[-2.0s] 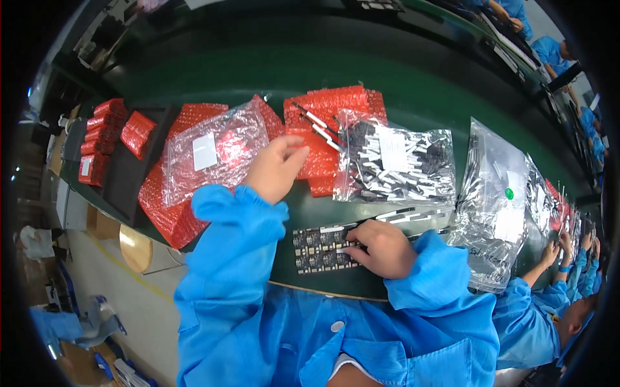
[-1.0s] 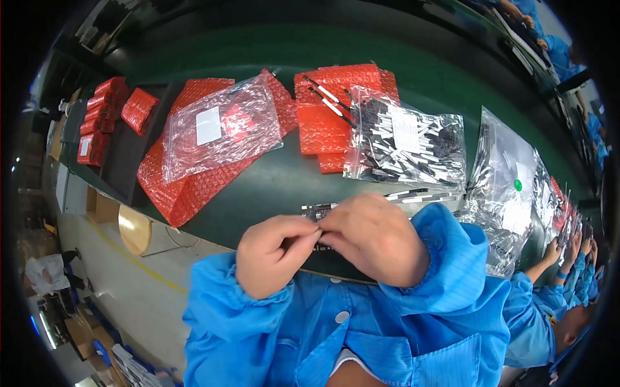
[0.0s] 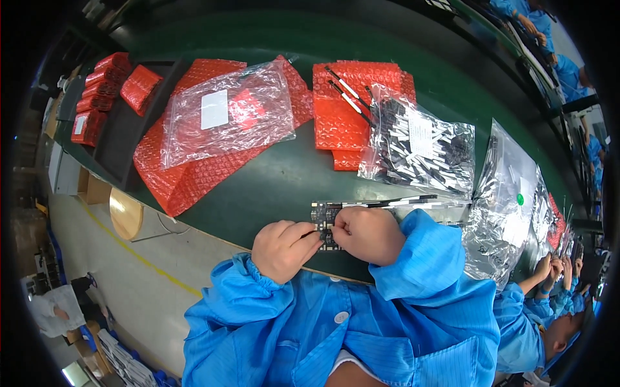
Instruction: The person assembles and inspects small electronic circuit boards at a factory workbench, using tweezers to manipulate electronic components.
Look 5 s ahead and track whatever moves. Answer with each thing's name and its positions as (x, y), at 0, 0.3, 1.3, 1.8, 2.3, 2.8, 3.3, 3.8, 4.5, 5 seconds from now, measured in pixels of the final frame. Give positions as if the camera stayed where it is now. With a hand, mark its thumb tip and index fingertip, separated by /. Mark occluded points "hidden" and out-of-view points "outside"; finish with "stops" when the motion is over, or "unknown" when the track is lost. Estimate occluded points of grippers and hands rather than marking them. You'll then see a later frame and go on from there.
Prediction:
black circuit board panel: (331, 223) (331, 223) (331, 223) (331, 223) (331, 223) (331, 223) (331, 223) (331, 223) (331, 223) (350, 226)
right hand: (337, 229)/(342, 230) (338, 229)/(344, 230) (331, 229)/(341, 228) (332, 228)/(341, 228) (331, 228)/(340, 227) (331, 230)/(340, 227) (331, 228)/(340, 228) (331, 229)/(341, 228) (330, 229)/(340, 228) (383, 231)/(388, 212)

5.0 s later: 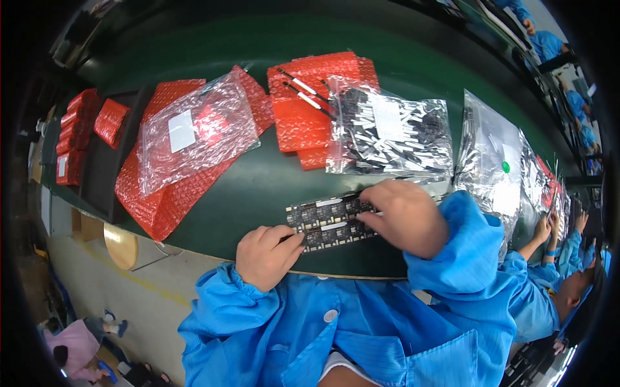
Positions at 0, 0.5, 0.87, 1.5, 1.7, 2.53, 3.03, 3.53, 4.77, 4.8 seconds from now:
black circuit board panel: (334, 222) (333, 224) (329, 239) (499, 187) (522, 207) hidden hidden hidden hidden hidden
black flex cable with white label: (335, 226) (333, 228) (335, 245) hidden hidden hidden hidden hidden hidden hidden
clear bag of black and white cables: (389, 133) (389, 133) (389, 133) (389, 133) (389, 133) (389, 133) (392, 130) (417, 131) (395, 170) (395, 170)
red bubble wrap pouches: (310, 108) (310, 108) (310, 108) (310, 108) (310, 108) (310, 108) (309, 106) (308, 130) (392, 63) (384, 60)
left hand: (297, 251)/(300, 238) (302, 254)/(304, 214) (293, 248)/(287, 204) (311, 181)/(295, 118) (310, 173)/(301, 128) (284, 145)/(275, 130) (306, 148)/(281, 118) (278, 164)/(266, 139) (157, 202)/(132, 196) (159, 202)/(134, 196)
right hand: (364, 223)/(365, 203) (374, 233)/(364, 186) (379, 236)/(372, 196) (522, 199)/(515, 192) (532, 218)/(529, 215) (495, 176)/(493, 152) (368, 182)/(369, 145) (397, 161)/(399, 143) (474, 107)/(480, 77) (471, 98)/(475, 69)

